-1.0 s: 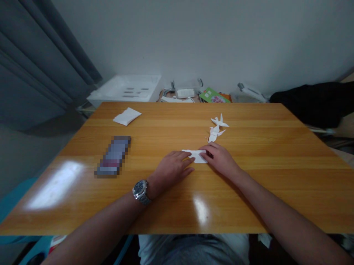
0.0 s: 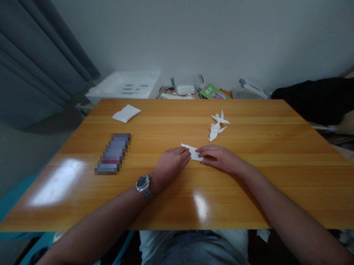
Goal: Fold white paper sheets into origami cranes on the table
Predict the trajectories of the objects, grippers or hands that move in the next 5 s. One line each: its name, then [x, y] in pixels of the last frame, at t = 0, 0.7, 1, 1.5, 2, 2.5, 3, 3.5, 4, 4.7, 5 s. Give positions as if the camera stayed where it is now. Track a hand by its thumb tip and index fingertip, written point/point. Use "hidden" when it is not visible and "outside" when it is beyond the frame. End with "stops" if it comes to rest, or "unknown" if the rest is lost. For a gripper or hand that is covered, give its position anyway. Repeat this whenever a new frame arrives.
left hand: [190, 158]/[190, 157] [196, 172]/[200, 161] [195, 170]/[199, 160] [195, 170]/[198, 160] [194, 166]/[198, 159] [193, 167]/[198, 159] [192, 167]/[197, 160] [193, 168]/[197, 160] [194, 169]/[199, 160] [194, 168]/[198, 157] [194, 168]/[196, 158]
right hand: [202, 162]/[198, 160] [200, 151]/[199, 153] [203, 152]/[202, 152] [201, 150]/[201, 150] [201, 150]/[202, 151] [200, 150]/[202, 151] [200, 149]/[202, 151] [200, 149]/[202, 151] [201, 149]/[202, 151] [204, 158]/[197, 156] [207, 152]/[200, 149]

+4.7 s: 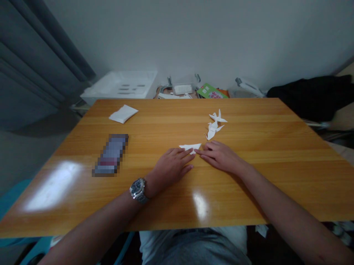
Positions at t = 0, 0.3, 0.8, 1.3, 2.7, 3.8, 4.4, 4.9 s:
partly folded white origami paper: [191, 148] [191, 148] [192, 149] [192, 147] [190, 153] [189, 155] [189, 150] [189, 147]
left hand: [192, 167]/[196, 156] [192, 167]/[195, 158] [192, 167]/[195, 158] [190, 162]/[191, 154] [189, 165]/[190, 154] [189, 159]/[190, 155] [186, 153]/[186, 153] [185, 152]/[184, 152]
right hand: [202, 157]/[195, 155] [205, 151]/[198, 148] [207, 151]/[201, 146] [204, 155]/[203, 159] [197, 155]/[192, 151] [195, 154]/[193, 155] [195, 157]/[187, 151] [194, 155]/[191, 153]

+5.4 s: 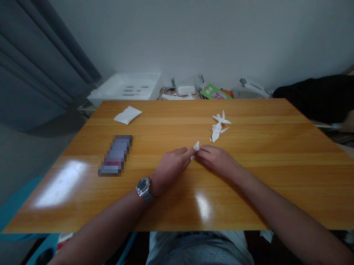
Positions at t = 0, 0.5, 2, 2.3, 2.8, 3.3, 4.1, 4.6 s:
partly folded white origami paper: [195, 149] [195, 151] [190, 156] [190, 157] [193, 153] [197, 153] [195, 151] [196, 147]
left hand: [191, 158]/[193, 155] [189, 159]/[192, 157] [191, 155]/[190, 157] [191, 155]/[189, 159] [193, 156]/[192, 148] [192, 161]/[195, 163] [195, 160]/[192, 151] [195, 156]/[190, 149]
right hand: [198, 158]/[196, 158] [199, 157]/[195, 156] [198, 161]/[193, 161] [199, 160]/[194, 162] [199, 157]/[195, 157] [200, 158]/[197, 160] [198, 157]/[198, 156] [198, 153]/[200, 139]

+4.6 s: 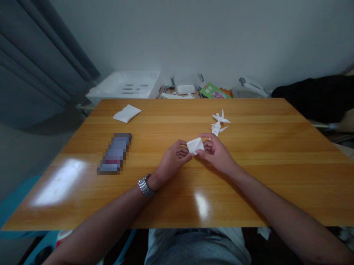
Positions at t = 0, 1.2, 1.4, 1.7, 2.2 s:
partly folded white origami paper: [195, 146] [194, 160] [194, 160] [194, 160] [191, 158]
left hand: [194, 155]/[189, 148] [190, 151]/[188, 154] [191, 152]/[189, 155] [192, 151]/[191, 154] [189, 149]/[188, 151]
right hand: [197, 152]/[199, 138] [195, 153]/[195, 153] [194, 154]/[195, 157] [195, 153]/[195, 157] [197, 153]/[190, 152]

